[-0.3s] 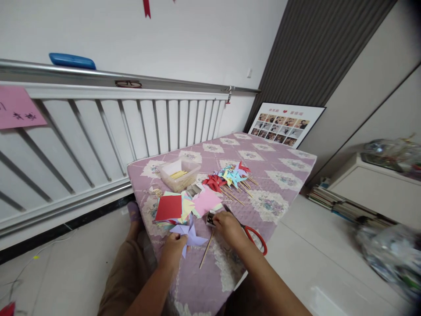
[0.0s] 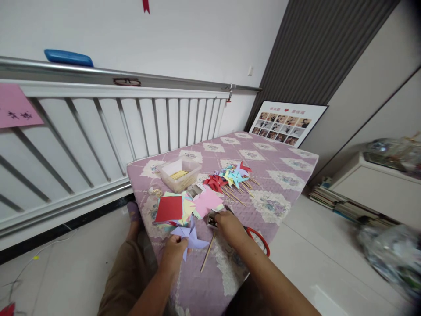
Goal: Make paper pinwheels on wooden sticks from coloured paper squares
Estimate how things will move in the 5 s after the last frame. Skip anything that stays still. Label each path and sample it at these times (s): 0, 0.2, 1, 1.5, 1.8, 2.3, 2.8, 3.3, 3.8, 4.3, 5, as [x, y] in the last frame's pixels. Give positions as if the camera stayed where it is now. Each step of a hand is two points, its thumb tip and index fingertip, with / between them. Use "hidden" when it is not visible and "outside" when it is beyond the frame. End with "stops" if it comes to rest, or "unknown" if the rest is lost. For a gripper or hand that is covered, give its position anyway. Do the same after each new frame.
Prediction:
purple paper pinwheel: [189, 236] [189, 237] [190, 237] [191, 237] [197, 238] [210, 234] [212, 235] [214, 235] stops
small metal thumbtack: hidden hidden hidden [213, 239] [222, 233] [222, 237] [216, 242] hidden hidden hidden hidden
left hand: [188, 237]/[187, 241] [189, 237]/[188, 240] [189, 237]/[189, 242] [189, 236]/[190, 242] [194, 238]/[194, 245] [205, 238]/[206, 246] [213, 240]/[213, 249] [216, 243]/[217, 249] stops
right hand: [218, 222]/[215, 225] [218, 221]/[216, 223] [217, 219]/[216, 223] [213, 234]/[214, 241] [222, 230]/[223, 238] [225, 239]/[223, 242] [218, 244]/[217, 246] [220, 243]/[218, 246] [221, 244]/[220, 248] [223, 244]/[223, 249] [223, 245]/[223, 250]

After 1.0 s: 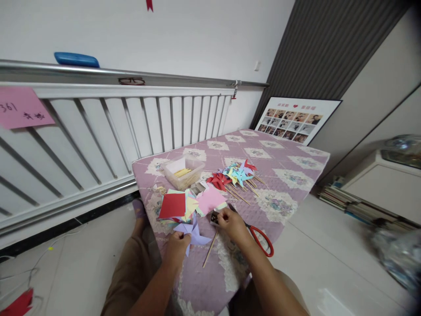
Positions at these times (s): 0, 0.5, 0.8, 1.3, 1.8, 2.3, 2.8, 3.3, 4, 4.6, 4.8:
purple paper pinwheel: [193, 233] [193, 233] [199, 234] [212, 231] [215, 232] [216, 232] [217, 233] [219, 234] [217, 234] [218, 235] [221, 236]
small metal thumbtack: hidden [215, 236] [224, 231] [224, 234] [218, 239] hidden hidden hidden hidden hidden hidden
left hand: [191, 234]/[192, 238] [192, 232]/[192, 239] [197, 235]/[197, 242] [208, 235]/[208, 242] [215, 237]/[215, 245] [218, 240]/[219, 245] [219, 241]/[219, 248] [220, 241]/[221, 248] [218, 242]/[219, 247] stops
right hand: [219, 217]/[219, 220] [215, 231]/[216, 238] [224, 227]/[225, 235] [227, 236]/[225, 239] [220, 240]/[219, 243] [222, 240]/[220, 242] [223, 241]/[222, 245] [225, 241]/[224, 246] [225, 242]/[225, 247] [223, 240]/[232, 242] [226, 242]/[225, 228]

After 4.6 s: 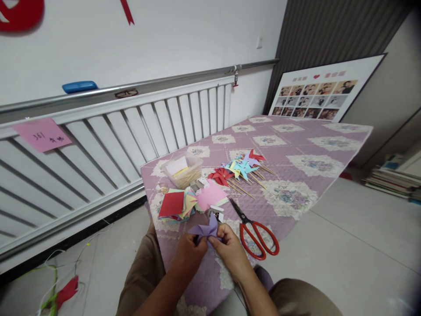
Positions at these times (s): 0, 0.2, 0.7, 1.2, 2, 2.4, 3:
left hand: [205, 237]/[207, 242] [205, 238]/[209, 241] [205, 240]/[208, 241] [205, 241]/[208, 240] [206, 241]/[210, 239] [205, 240]/[210, 238] [209, 239]/[214, 238]
right hand: [209, 236]/[220, 237] [209, 237]/[212, 223] [209, 238]/[204, 230] stops

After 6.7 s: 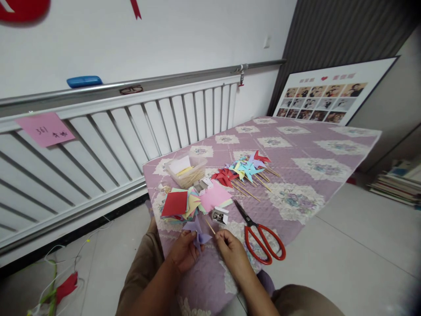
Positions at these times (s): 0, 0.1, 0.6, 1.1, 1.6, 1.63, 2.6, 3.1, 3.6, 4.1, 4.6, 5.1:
wooden stick: [212, 229] [211, 230] [209, 233] [206, 237] [205, 236] [204, 237] [204, 236] [204, 237] [205, 238] [205, 240] [206, 237] [208, 234]
right hand: [215, 234]/[217, 243] [215, 235]/[216, 243] [212, 238]/[212, 244] [210, 242]/[211, 248] [209, 242]/[211, 248] [209, 242]/[210, 248] [206, 241]/[208, 248] [206, 242]/[208, 247] [206, 241]/[209, 248] [205, 240]/[209, 247] [205, 237]/[208, 244] [208, 233]/[212, 242]

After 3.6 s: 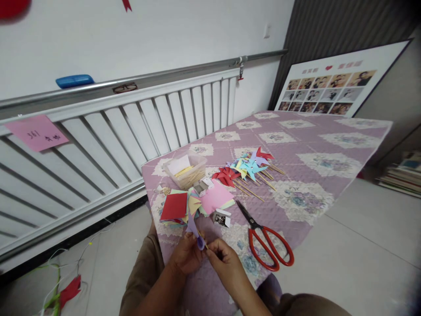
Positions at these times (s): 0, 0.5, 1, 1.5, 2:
purple paper pinwheel: [195, 233] [196, 233] [200, 231] [203, 231] [204, 229]
left hand: [197, 235]/[199, 234] [197, 234]/[198, 233] [201, 230]/[201, 229] [204, 226]/[203, 223] [206, 225]/[205, 222]
right hand: [206, 249]/[210, 255] [205, 247]/[210, 255] [206, 243]/[209, 251] [208, 239]/[213, 249] [209, 240]/[213, 249]

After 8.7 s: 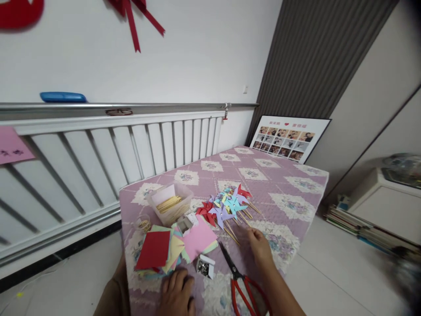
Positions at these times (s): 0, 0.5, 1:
left hand: [186, 301]/[194, 283] [182, 309]/[189, 303] [147, 250]/[151, 244]
right hand: [248, 230]/[244, 232] [194, 302]/[192, 301] [188, 296]/[187, 300]

